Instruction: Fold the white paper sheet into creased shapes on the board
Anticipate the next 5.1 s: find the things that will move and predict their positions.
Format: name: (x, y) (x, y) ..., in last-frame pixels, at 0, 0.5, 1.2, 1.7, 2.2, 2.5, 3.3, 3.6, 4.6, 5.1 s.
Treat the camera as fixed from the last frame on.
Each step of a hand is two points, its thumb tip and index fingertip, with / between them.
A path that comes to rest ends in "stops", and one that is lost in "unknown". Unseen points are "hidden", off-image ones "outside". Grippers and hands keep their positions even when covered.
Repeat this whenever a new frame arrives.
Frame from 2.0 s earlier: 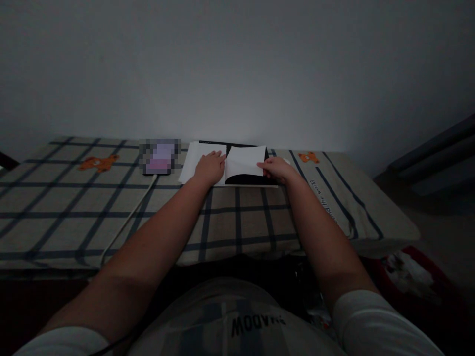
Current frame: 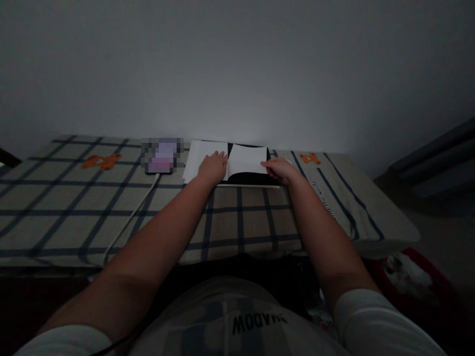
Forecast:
white paper sheet: (248, 159) (247, 158) (249, 159) (248, 158) (250, 160) (249, 159) (249, 159) (250, 161) (256, 164) (261, 157)
right hand: (262, 164)/(267, 169) (260, 165)/(265, 172) (264, 164)/(267, 171) (262, 165)/(268, 172) (263, 171)/(268, 174) (263, 167)/(266, 174) (264, 173)/(264, 167) (265, 176)/(268, 161) (270, 176)/(269, 167) (278, 171)/(276, 161)

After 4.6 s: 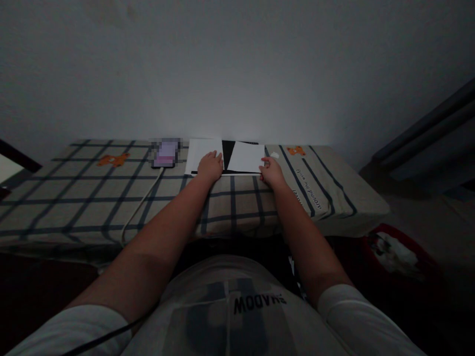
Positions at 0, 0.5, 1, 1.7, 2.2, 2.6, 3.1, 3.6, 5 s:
white paper sheet: (247, 157) (251, 151) (234, 130) (230, 153) (218, 137) (217, 142) (222, 148) (227, 154) (221, 151)
white paper sheet: (205, 155) (209, 156) (217, 159) (217, 166) (220, 160) (233, 160) (244, 157) (254, 149) (245, 148)
left hand: (222, 160)/(221, 154) (224, 162)/(225, 158) (206, 145)/(210, 141) (213, 152)/(203, 140) (199, 143)/(189, 138) (199, 143)/(189, 137) (202, 144)/(193, 136) (210, 148)/(207, 137) (213, 156)/(211, 150)
right hand: (260, 167)/(259, 160) (266, 162)/(265, 153) (253, 145)/(253, 138) (247, 154)/(246, 144) (235, 166)/(230, 164) (243, 161)/(244, 160) (238, 166)/(237, 163) (245, 165)/(243, 157) (227, 168)/(228, 170)

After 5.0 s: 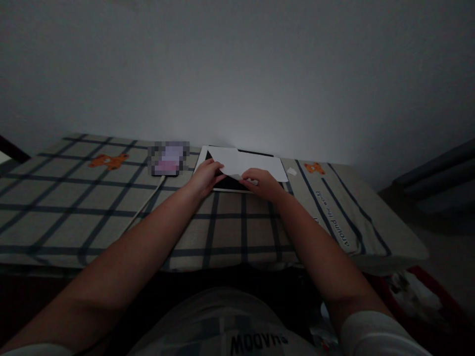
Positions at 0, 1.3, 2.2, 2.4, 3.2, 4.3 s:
left hand: (224, 168)/(223, 160) (233, 159)/(228, 150) (237, 166)/(233, 159) (236, 166)/(231, 159) (238, 167)/(231, 161) (228, 156)/(224, 161)
right hand: (239, 183)/(240, 185) (253, 164)/(255, 165) (246, 168)/(252, 167) (248, 165)/(254, 160) (250, 164)/(253, 177) (251, 165)/(252, 170)

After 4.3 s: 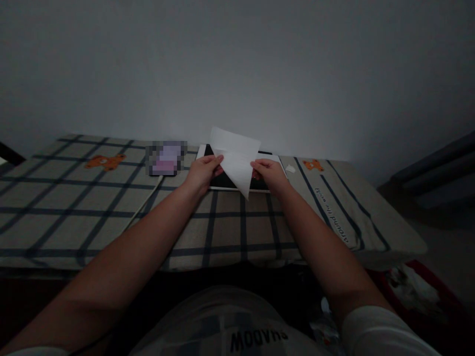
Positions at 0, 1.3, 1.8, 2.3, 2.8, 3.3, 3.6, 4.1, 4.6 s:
white paper sheet: (237, 157) (238, 157) (238, 157) (240, 157) (239, 159) (239, 155) (240, 154) (237, 148) (238, 146)

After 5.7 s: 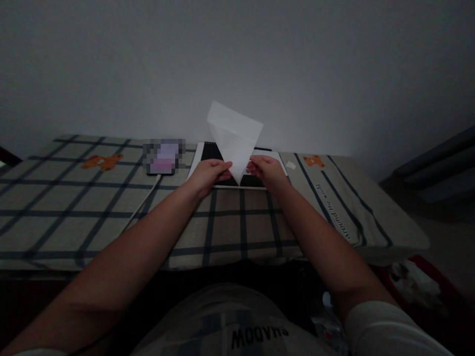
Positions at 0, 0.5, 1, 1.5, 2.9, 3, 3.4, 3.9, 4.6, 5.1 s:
white paper sheet: (236, 136) (235, 134) (236, 131) (238, 137) (235, 155) (234, 154) (236, 154) (237, 155) (230, 159) (231, 160)
left hand: (235, 162)/(229, 168) (234, 160)/(228, 165) (236, 164)/(230, 168) (239, 164)/(234, 170) (243, 171)/(239, 171) (242, 171)/(238, 171) (244, 175)/(243, 171) (235, 172)/(239, 165) (237, 165)/(235, 167) (235, 161)/(232, 164)
right hand: (247, 156)/(248, 161) (242, 163)/(244, 167) (242, 160)/(245, 165) (241, 163)/(243, 168) (239, 166)/(241, 170) (239, 166)/(242, 169) (240, 166)/(242, 169) (241, 165)/(245, 173) (238, 168)/(240, 172) (237, 169)/(239, 173)

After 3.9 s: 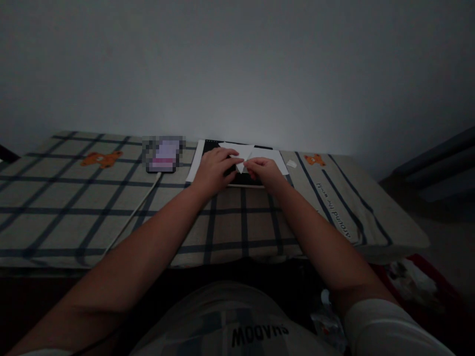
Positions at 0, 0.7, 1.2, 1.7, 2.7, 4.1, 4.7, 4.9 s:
white paper sheet: (239, 153) (231, 157) (233, 158) (235, 159) (239, 156) (241, 138) stops
left hand: (236, 170)/(241, 163) (239, 163)/(237, 165) (237, 160)/(233, 162) (237, 158)/(234, 159) (236, 160)/(233, 172) (239, 162)/(233, 168) (236, 160)/(232, 163) (235, 160)/(229, 163)

